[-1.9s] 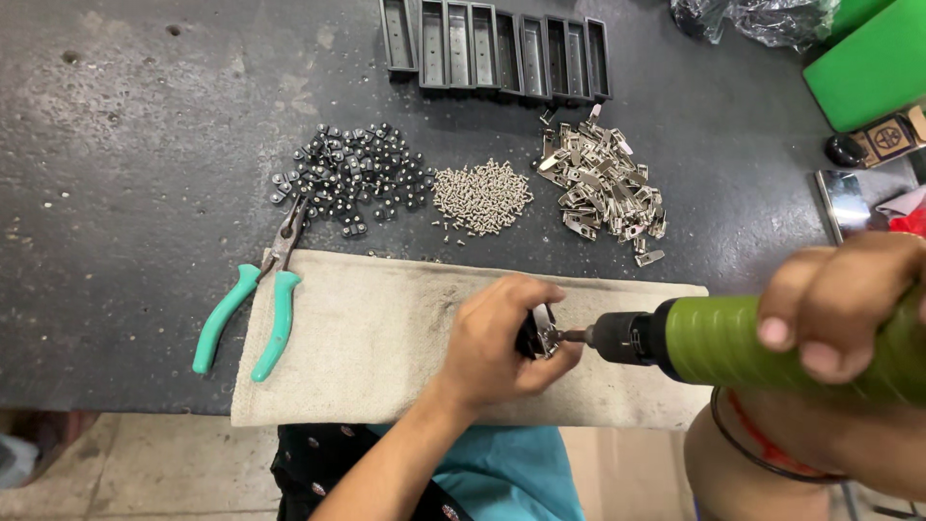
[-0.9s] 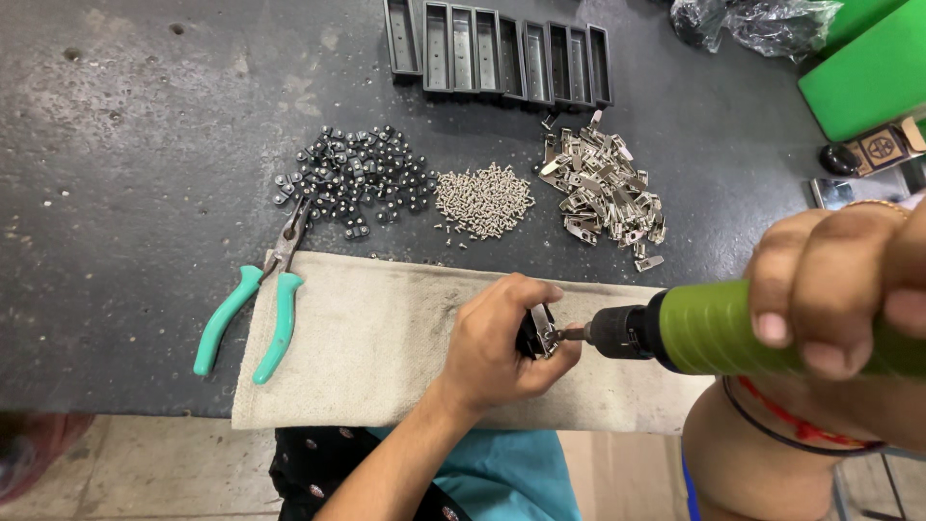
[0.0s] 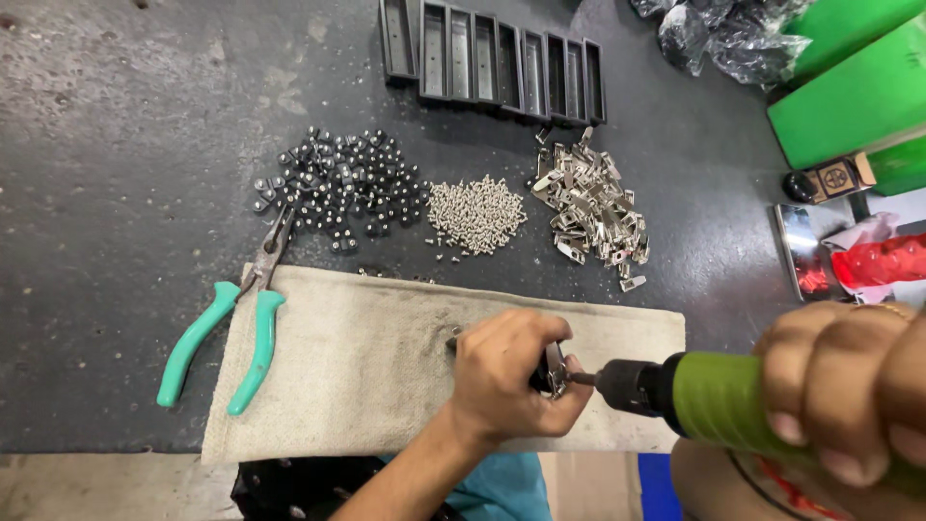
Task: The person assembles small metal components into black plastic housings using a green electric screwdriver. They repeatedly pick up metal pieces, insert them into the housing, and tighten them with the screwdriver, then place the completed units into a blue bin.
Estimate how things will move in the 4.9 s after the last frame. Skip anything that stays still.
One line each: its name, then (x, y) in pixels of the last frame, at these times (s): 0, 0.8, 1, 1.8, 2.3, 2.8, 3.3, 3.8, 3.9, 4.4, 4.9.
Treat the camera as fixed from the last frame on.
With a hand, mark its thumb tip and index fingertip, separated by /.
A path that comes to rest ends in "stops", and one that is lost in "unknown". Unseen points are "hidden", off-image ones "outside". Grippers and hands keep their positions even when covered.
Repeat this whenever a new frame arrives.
green electric screwdriver: (774, 405) outside stops
black plastic housing: (548, 370) (573, 370) (597, 395) (583, 409) (559, 413) (551, 417) (551, 399) (557, 399) (557, 395) (544, 401) (562, 473)
left hand: (570, 357)/(561, 336) (612, 379)/(591, 333) (617, 391)/(611, 347) (590, 411)/(600, 372) (568, 419)/(585, 376) (562, 445)/(554, 375) (556, 417)/(563, 368) (555, 413)/(560, 361) (557, 409)/(557, 359) (560, 423)/(546, 363) (599, 517)/(585, 451)
right hand: (888, 460)/(910, 445) outside (637, 409)/(653, 376) (583, 433)/(605, 417) (566, 426)/(590, 374) (580, 459)/(581, 392) (576, 446)/(643, 445) (569, 434)/(592, 423) (572, 431)/(594, 424) (560, 446)/(590, 434) (610, 494)/(629, 470)

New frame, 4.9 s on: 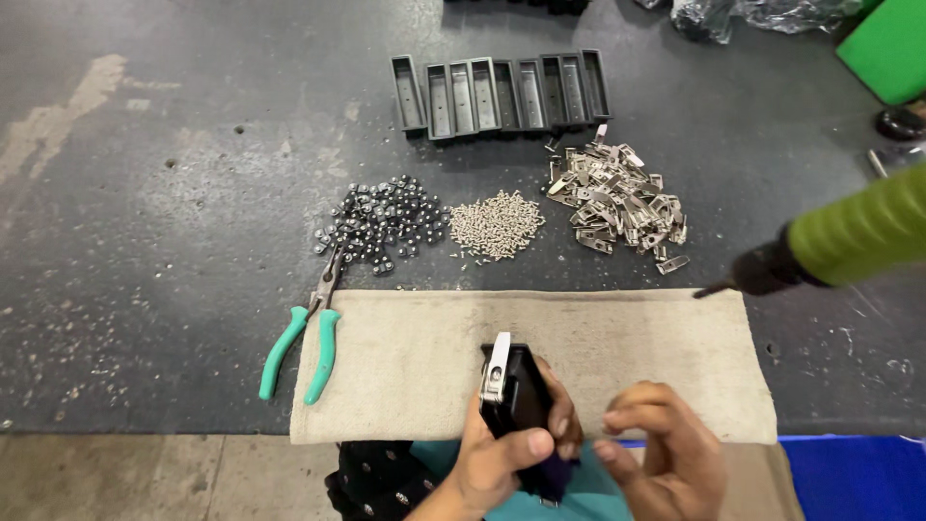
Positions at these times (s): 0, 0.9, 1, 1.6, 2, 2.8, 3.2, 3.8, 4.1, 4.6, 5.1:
green electric screwdriver: (854, 239) outside outside outside (835, 264) (782, 285) (774, 296) (765, 298) (753, 305) (732, 293) (736, 259)
black plastic housing: (521, 412) (512, 317) (517, 324) (524, 329) (522, 328) stops
left hand: (545, 443)/(551, 398) (558, 323)/(523, 276) (562, 326)/(528, 280) (566, 335)/(533, 289) (564, 336)/(531, 287) stops
right hand: (599, 446)/(614, 422) outside outside outside outside/(916, 189) outside/(902, 202) outside/(896, 214) outside/(850, 228) outside/(823, 275) (904, 340)/(811, 219) (918, 287)/(793, 195)

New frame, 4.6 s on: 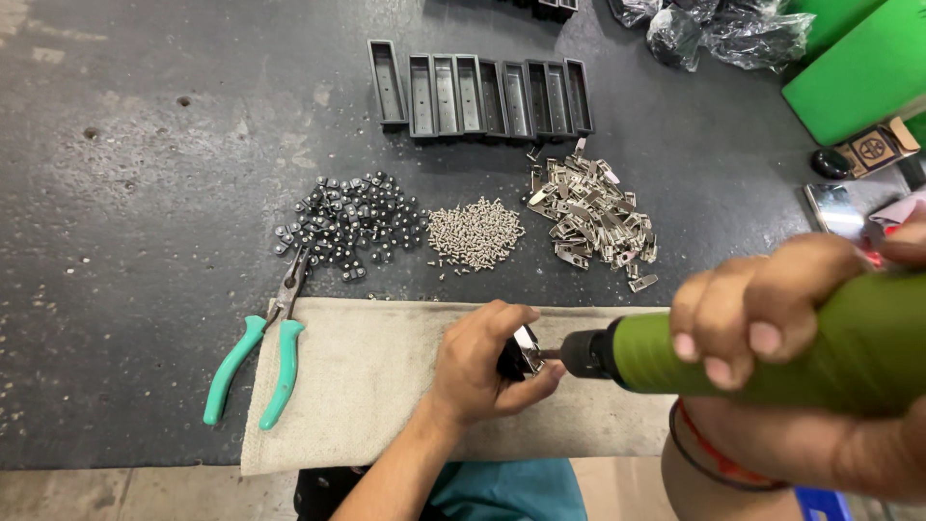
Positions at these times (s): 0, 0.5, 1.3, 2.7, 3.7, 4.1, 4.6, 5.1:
green electric screwdriver: (767, 347) (784, 318) (745, 349) outside stops
black plastic housing: (518, 353) (518, 355) (517, 354) (543, 417) (586, 447) (784, 400) outside outside
left hand: (561, 362)/(531, 311) (562, 363)/(531, 310) (556, 360)/(528, 310) (598, 439)/(540, 348) (622, 438)/(609, 395) (672, 456)/(683, 380) (492, 365)/(471, 316) (522, 395)/(515, 360)
right hand: outside/(858, 283) outside/(862, 263) (909, 380)/(841, 304) outside/(771, 479) outside/(693, 430) (847, 441)/(868, 422) outside (771, 398)/(776, 394)

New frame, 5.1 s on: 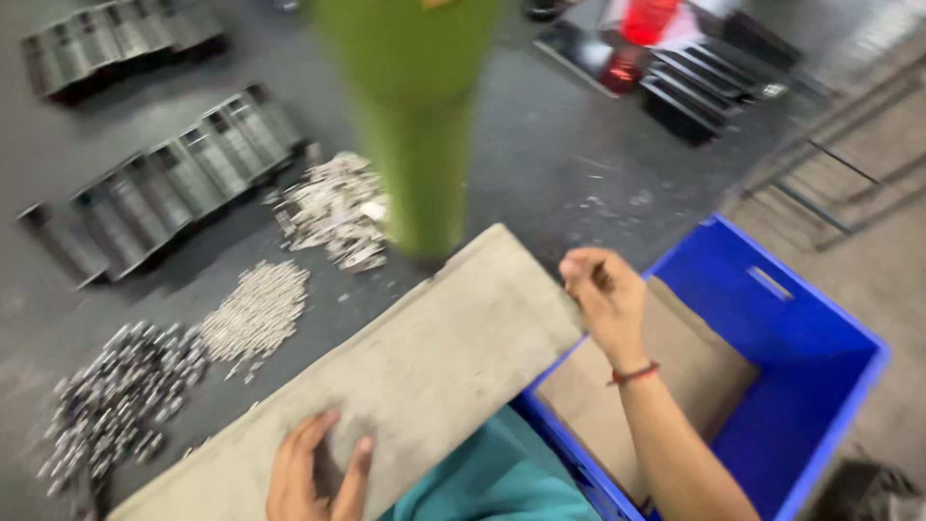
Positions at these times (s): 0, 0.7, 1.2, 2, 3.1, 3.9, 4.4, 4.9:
green electric screwdriver: (412, 109) (412, 109) (412, 109) (412, 109) (439, 228) (402, 266) (448, 190) (431, 212)
black plastic housing: (62, 246) (62, 246) outside (331, 425) stops
left hand: (361, 440)/(328, 419) (25, 322)/outside outside (289, 394)/(263, 370) (105, 424)/(94, 430) (193, 408)/(184, 407) (152, 408)/(146, 392) (130, 408)/(125, 396)
right hand: (574, 266)/(576, 260) (460, 285)/(466, 271) (428, 266)/(439, 261) (492, 202)/(485, 195) (225, 371)/(226, 331) (218, 398)/(235, 376) (226, 379)/(226, 333) (218, 388)/(215, 354)

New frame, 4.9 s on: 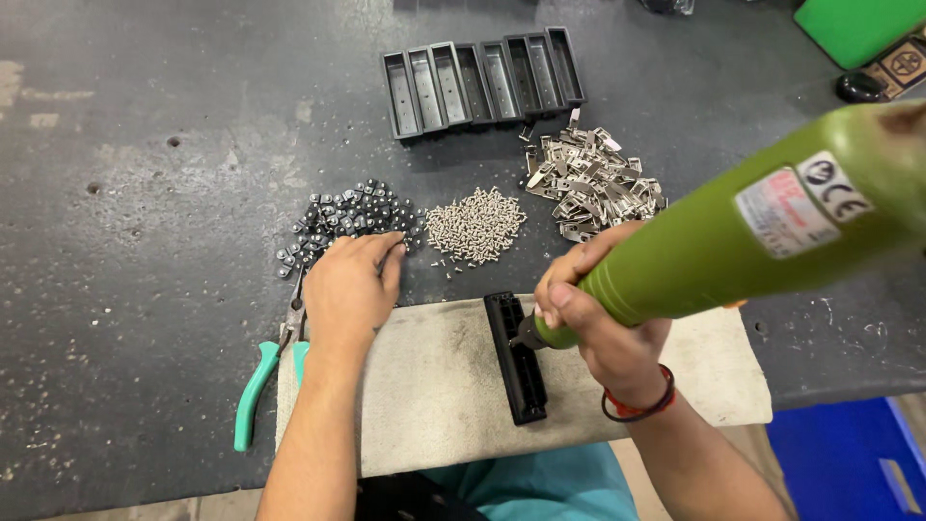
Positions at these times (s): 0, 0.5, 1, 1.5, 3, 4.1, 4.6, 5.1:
green electric screwdriver: (731, 232) (787, 232) (789, 251) (757, 241) (723, 249) (723, 221) (750, 266) (776, 310)
black plastic housing: (515, 357) (515, 357) (515, 357) (515, 357) (513, 355) (511, 353) (508, 364) (530, 374)
left hand: (399, 250)/(397, 238) (515, 339)/(509, 327) (533, 356)/(531, 344) (522, 364)/(527, 345) (544, 401)/(489, 329) (546, 403)/(485, 329) (506, 402)/(484, 368) (535, 414)/(530, 355)
right hand: (558, 286)/(587, 259) (650, 288)/(683, 262) (653, 302)/(686, 283) (610, 290)/(643, 271) (589, 291)/(615, 269) (596, 269)/(615, 242) unknown

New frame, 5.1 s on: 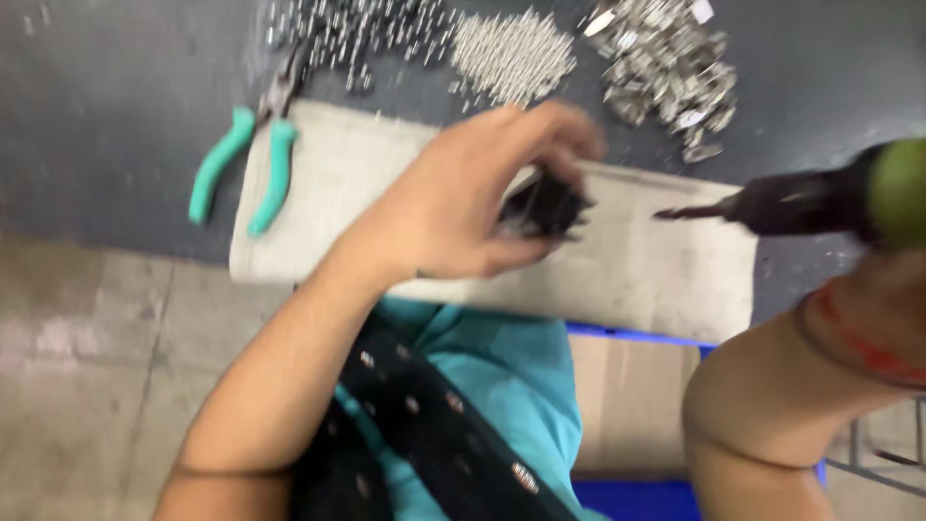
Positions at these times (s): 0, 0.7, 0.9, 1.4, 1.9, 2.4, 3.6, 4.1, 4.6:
green electric screwdriver: (854, 200) outside outside outside outside outside stops
black plastic housing: (543, 207) (563, 231) (566, 230) (576, 231) (579, 239) (559, 219) (557, 215) (547, 215) (555, 217)
flat silver metal clip: hidden hidden hidden hidden hidden hidden (621, 199) (580, 209) (591, 215)
left hand: (538, 244)/(561, 162) (581, 254)/(584, 199) (581, 255)/(588, 195) (586, 254)/(595, 195) (584, 264)/(603, 201) (578, 240)/(589, 158) (579, 236)/(585, 162) (564, 246)/(575, 164) (572, 246)/(593, 165)
right hand: outside outside outside outside outside (862, 114)/(815, 79) (621, 225)/(638, 204) (578, 244)/(605, 222) (585, 246)/(620, 216)

